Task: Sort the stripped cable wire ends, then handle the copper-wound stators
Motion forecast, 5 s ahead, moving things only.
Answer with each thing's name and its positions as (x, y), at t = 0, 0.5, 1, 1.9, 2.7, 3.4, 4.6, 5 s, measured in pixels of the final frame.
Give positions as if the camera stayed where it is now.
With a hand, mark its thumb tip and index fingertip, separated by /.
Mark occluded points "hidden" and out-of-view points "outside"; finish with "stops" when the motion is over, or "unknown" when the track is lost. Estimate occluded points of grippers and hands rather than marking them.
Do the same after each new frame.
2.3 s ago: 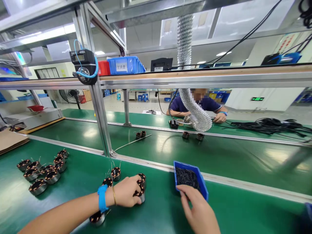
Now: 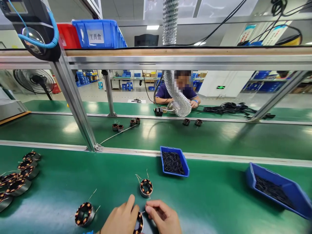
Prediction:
copper-wound stator: (137, 223) (137, 224) (137, 225) (136, 226) (136, 226) (136, 216) (105, 136) (105, 136)
copper-wound stator: (146, 188) (146, 188) (146, 188) (144, 198) (143, 197) (143, 198) (96, 136) (96, 136)
copper-wound stator: (29, 172) (29, 172) (29, 172) (29, 172) (29, 172) (29, 172) hidden (65, 180)
copper-wound stator: (33, 157) (33, 157) (33, 157) (33, 157) (33, 157) (33, 157) (26, 166) (50, 175)
copper-wound stator: (3, 201) (3, 201) (3, 201) (3, 201) (3, 201) (3, 201) hidden (29, 216)
left hand: outside/(136, 211) outside/(137, 213) (142, 232)/(138, 201) (147, 209)/(144, 193) (144, 200)/(142, 190) (130, 205)/(138, 198) (36, 177)/(27, 169) (69, 188)/(65, 172)
right hand: (146, 206)/(145, 206) (145, 209)/(143, 211) (154, 211)/(149, 205) (155, 194)/(153, 193) (152, 213)/(146, 199) (172, 162)/(168, 160) unknown

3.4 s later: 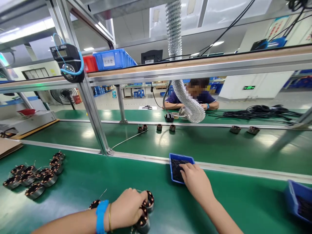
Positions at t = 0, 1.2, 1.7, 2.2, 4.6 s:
copper-wound stator: (142, 220) (151, 127) stops
copper-wound stator: (148, 200) (145, 128) stops
copper-wound stator: (95, 205) (95, 205) (95, 205) (104, 228) (145, 212)
copper-wound stator: (56, 168) hidden (82, 178) (115, 182) (122, 187)
copper-wound stator: (59, 157) (54, 163) (71, 172) (102, 170) (102, 170)
copper-wound stator: hidden hidden (56, 178) (88, 181) (88, 181)
copper-wound stator: (35, 190) hidden (51, 206) (87, 205) (89, 201)
left hand: (137, 209)/(146, 204) (63, 172)/(56, 165) (86, 185)/(83, 170) (109, 233)/(108, 215) (124, 189)/(127, 189)

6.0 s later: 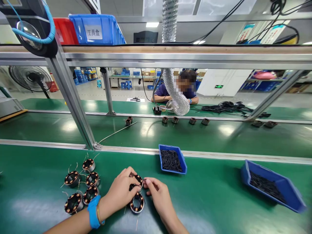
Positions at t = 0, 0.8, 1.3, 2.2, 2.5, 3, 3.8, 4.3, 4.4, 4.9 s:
copper-wound stator: (137, 203) (135, 192) (121, 125) (137, 120) stops
copper-wound stator: (136, 183) (140, 177) (138, 158) (133, 122) stops
copper-wound stator: (93, 179) hidden hidden (102, 186) (122, 197) (145, 200) (151, 205) stops
copper-wound stator: (74, 203) (74, 203) (74, 203) (74, 203) (88, 198) (94, 187) stops
left hand: (138, 187)/(142, 189) (131, 177)/(132, 179) (123, 121)/(121, 121) (101, 207)/(114, 187) (124, 214)/(136, 189) (130, 206)/(146, 201) (149, 213)/(157, 202) (149, 214)/(157, 202) (149, 214)/(157, 202) (153, 216)/(155, 201)
right hand: (146, 178)/(142, 180) (172, 175)/(163, 175) (172, 162)/(169, 165) (173, 157)/(174, 162) (173, 153)/(175, 159) (159, 179)/(157, 185) (158, 184)/(161, 195) (157, 185)/(162, 197) (156, 187)/(161, 199) (159, 202)/(156, 208)

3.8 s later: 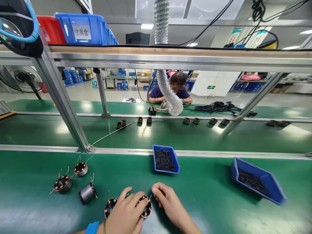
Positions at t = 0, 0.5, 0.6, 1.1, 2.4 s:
copper-wound stator: (144, 207) (145, 207) (145, 207) (145, 207) (139, 185)
copper-wound stator: (112, 208) (112, 208) (112, 208) (112, 208) (130, 226)
left hand: (142, 215)/(150, 203) (142, 215)/(150, 203) (142, 216)/(150, 203) (146, 218)/(149, 202) outside/(127, 224)
right hand: (151, 185)/(155, 196) (150, 186)/(155, 198) (149, 188)/(155, 200) (152, 203)/(149, 209) (147, 204)/(146, 205)

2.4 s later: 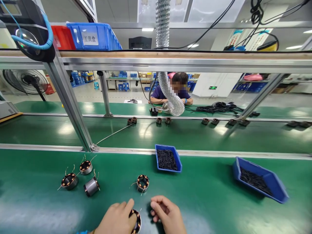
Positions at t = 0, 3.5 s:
copper-wound stator: (92, 187) (126, 194)
copper-wound stator: (134, 222) (113, 128)
left hand: outside/(131, 220) (127, 208)/(121, 174)
right hand: (151, 200)/(150, 202) (152, 185)/(152, 187)

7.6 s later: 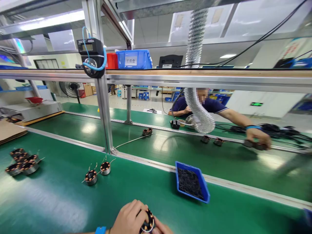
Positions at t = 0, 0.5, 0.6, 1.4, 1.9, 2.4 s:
copper-wound stator: (105, 168) (106, 165) (113, 169) (151, 178) (156, 197) (156, 197)
left hand: outside/(147, 223) (111, 167)/(111, 165) (116, 173)/(119, 172) (155, 188)/(152, 178) (157, 209)/(158, 197) (157, 208)/(158, 197)

